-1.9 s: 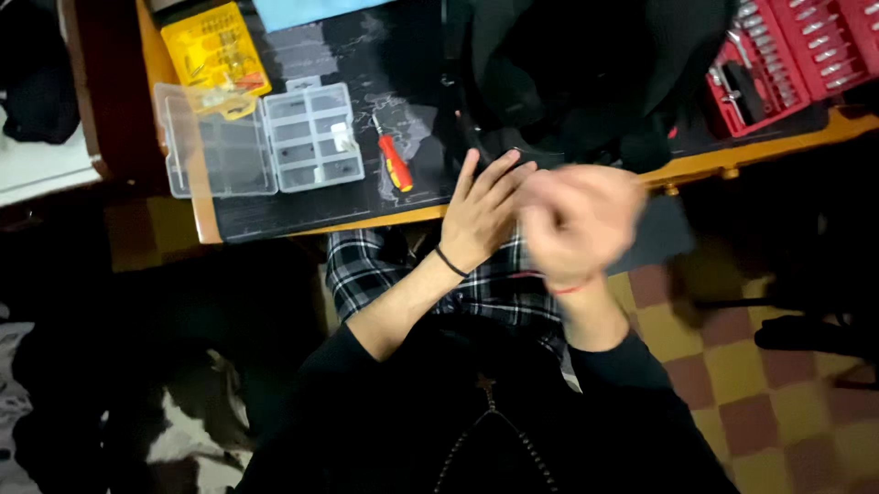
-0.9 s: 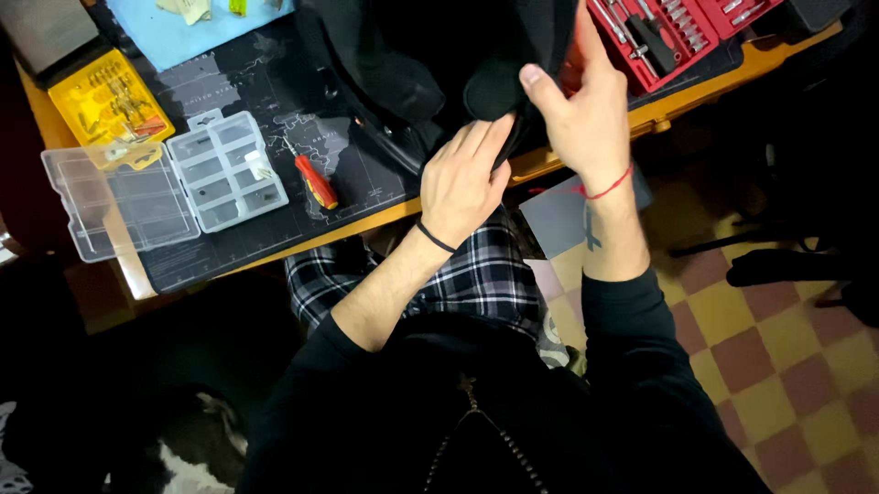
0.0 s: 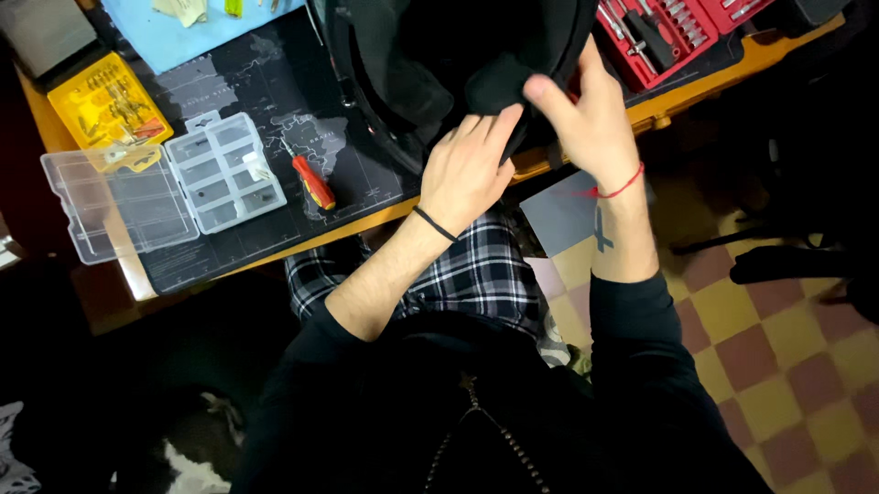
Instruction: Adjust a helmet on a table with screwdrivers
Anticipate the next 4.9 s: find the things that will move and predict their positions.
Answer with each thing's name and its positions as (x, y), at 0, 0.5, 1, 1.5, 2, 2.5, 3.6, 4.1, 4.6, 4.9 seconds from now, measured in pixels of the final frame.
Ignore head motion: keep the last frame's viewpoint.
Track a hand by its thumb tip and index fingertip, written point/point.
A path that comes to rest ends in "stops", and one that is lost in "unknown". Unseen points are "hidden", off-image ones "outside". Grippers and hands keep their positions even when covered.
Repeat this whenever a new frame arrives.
black carbon-pattern motorcycle helmet: (456, 58) (468, 58) (467, 56) (465, 59) (467, 59) (461, 57) (414, 73) stops
left hand: (498, 158)/(515, 108) (540, 161)/(511, 80) (534, 150)/(518, 91) (530, 146)/(520, 100) (531, 152)/(521, 102) (516, 163)/(509, 113) (462, 168)/(467, 140) (449, 165)/(454, 131) (422, 137)/(430, 112) (423, 135)/(434, 116)
right hand: (529, 81)/(547, 31) (536, 92)/(583, 6) (555, 43)/(566, 60) (570, 50)/(569, 42) (570, 42)/(574, 48) (562, 45)/(569, 23) (521, 75)/(554, 9) (505, 69)/(535, 20) (493, 39)/(529, 50) (495, 45)/(525, 35)

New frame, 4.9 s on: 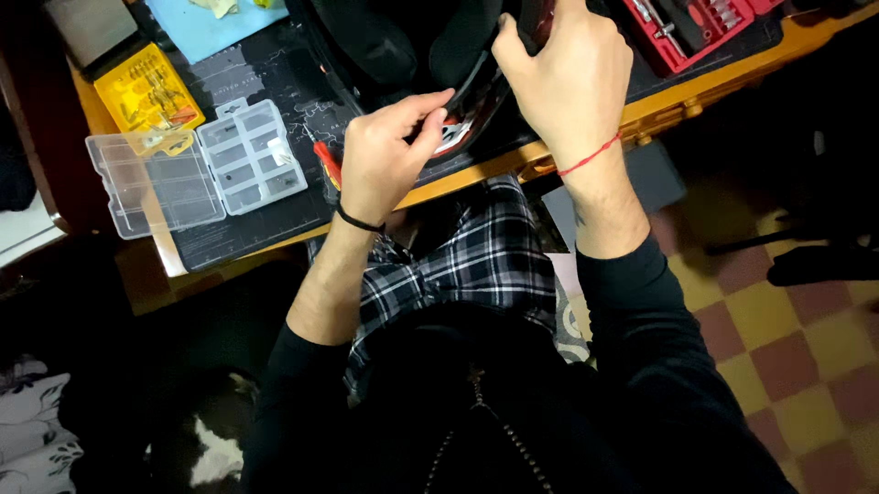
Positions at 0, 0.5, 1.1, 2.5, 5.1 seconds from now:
black carbon-pattern motorcycle helmet: (423, 52) (421, 54) (414, 60) (436, 60) (459, 61)
left hand: (437, 113)/(449, 94) (451, 124)/(456, 103) (432, 157)/(425, 139) (422, 165)/(440, 141) (445, 123)/(437, 109)

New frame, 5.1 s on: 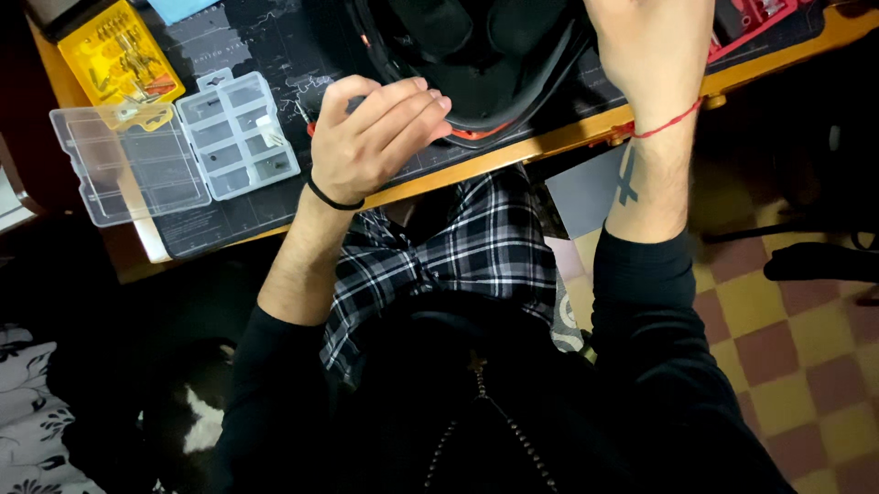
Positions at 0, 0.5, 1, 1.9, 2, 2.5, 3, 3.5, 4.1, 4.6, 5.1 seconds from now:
black carbon-pattern motorcycle helmet: (474, 48) (474, 44) (475, 51) (443, 55) (432, 55) (424, 50) (457, 29) (450, 37) (451, 34) (417, 37) (430, 46)
left hand: (454, 119)/(446, 102) (444, 95)/(446, 97) (447, 167)/(450, 123) (398, 92)/(255, 15) (396, 73)/outside (378, 77)/(291, 38) (429, 112)/(302, 48) (443, 125)/(423, 36) (417, 30)/(385, 42) (365, 20)/(334, 6) (420, 52)/(355, 40)

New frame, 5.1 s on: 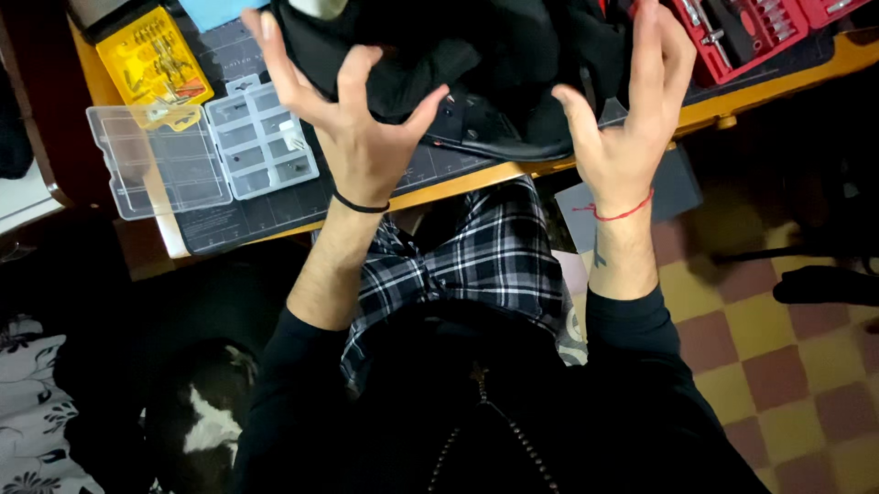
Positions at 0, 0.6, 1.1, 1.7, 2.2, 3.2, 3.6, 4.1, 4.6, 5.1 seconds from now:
black carbon-pattern motorcycle helmet: (453, 62) (470, 62) (458, 48) (468, 38) (475, 28) (482, 43) (477, 56) (478, 60) (474, 52) (462, 48)
red and yellow screwdriver: (335, 154) (335, 154) (335, 154) (335, 154) (335, 154) (335, 154) (335, 154) (332, 154) (497, 194) (503, 85)
left hand: (442, 67)/(383, 54) (444, 71)/(399, 59) (442, 136)/(433, 135) (452, 93)/(436, 94) (463, 91)/(443, 85) (450, 83)/(434, 79) (445, 84)/(423, 73) (441, 81)/(411, 61) (449, 87)/(412, 64) (438, 93)/(406, 73)
right hand: (555, 82)/(650, 12) (594, 175)/(599, 171) (486, 159)/(491, 138) (506, 129)/(507, 119) (499, 108)/(487, 108) (500, 114)/(492, 109) (463, 199)/(444, 203) (384, 206)/(392, 186) (510, 212)/(512, 202) (508, 106)/(517, 70)

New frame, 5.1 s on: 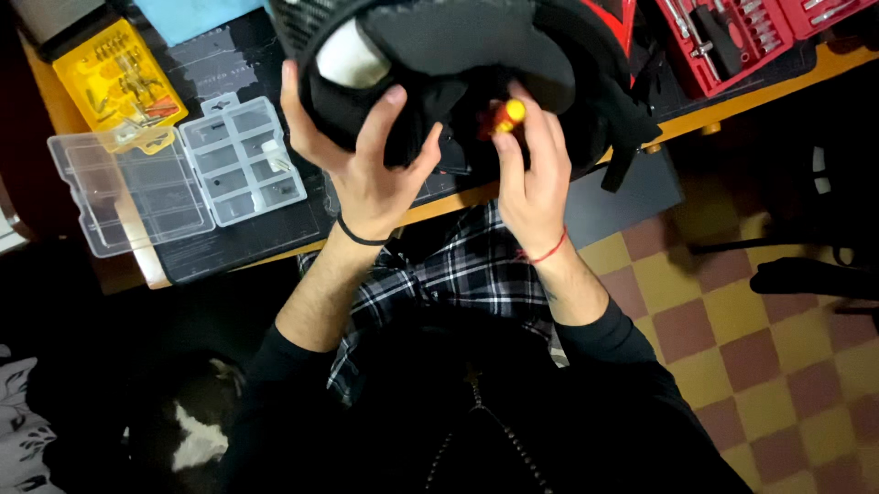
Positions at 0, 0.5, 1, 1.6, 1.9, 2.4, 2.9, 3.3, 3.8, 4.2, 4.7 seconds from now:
black carbon-pattern motorcycle helmet: (456, 71) (470, 59) (474, 60) (453, 69) (441, 67) (429, 96) (427, 92) (420, 81) (421, 78) (432, 69) (424, 74)
red and yellow screwdriver: (503, 117) (532, 83) (505, 94) (498, 95) hidden hidden hidden hidden hidden hidden hidden
left hand: (431, 116)/(399, 100) (455, 121)/(429, 126) (455, 115)/(439, 124) (438, 136)/(449, 141) (431, 148)/(441, 165) (445, 219)/(436, 224) (424, 209)/(438, 217) (442, 181)/(434, 195) (444, 165)/(435, 166) (462, 159)/(451, 157) (436, 166)/(446, 177)
right hand: (505, 130)/(513, 92) (537, 96)/(542, 93) (528, 91)/(530, 84) (504, 110)/(509, 98) (521, 128)/(523, 142) (509, 145)/(510, 142) (512, 144)/(510, 125) (505, 120)/(503, 104) (509, 107)/(523, 148) (512, 93)/(508, 87) (514, 101)/(541, 138)

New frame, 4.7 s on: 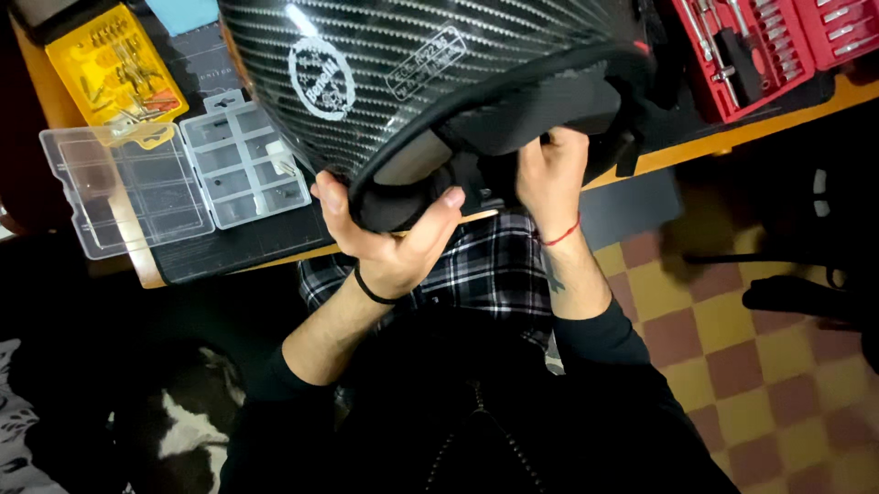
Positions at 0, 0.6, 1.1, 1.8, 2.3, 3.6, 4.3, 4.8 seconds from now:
left hand: (446, 183)/(456, 197) (446, 196)/(445, 208) (418, 203)/(446, 204) (449, 194)/(445, 205) (451, 187)/(443, 198) (428, 172)/(421, 182) (429, 175)/(429, 187) (432, 173)/(436, 189)
right hand: (528, 116)/(554, 156) (530, 126)/(551, 161) (523, 133)/(542, 161) (520, 124)/(533, 145) (519, 124)/(531, 139) (512, 169)/(549, 144) (524, 162)/(544, 142) (518, 157)/(543, 140)

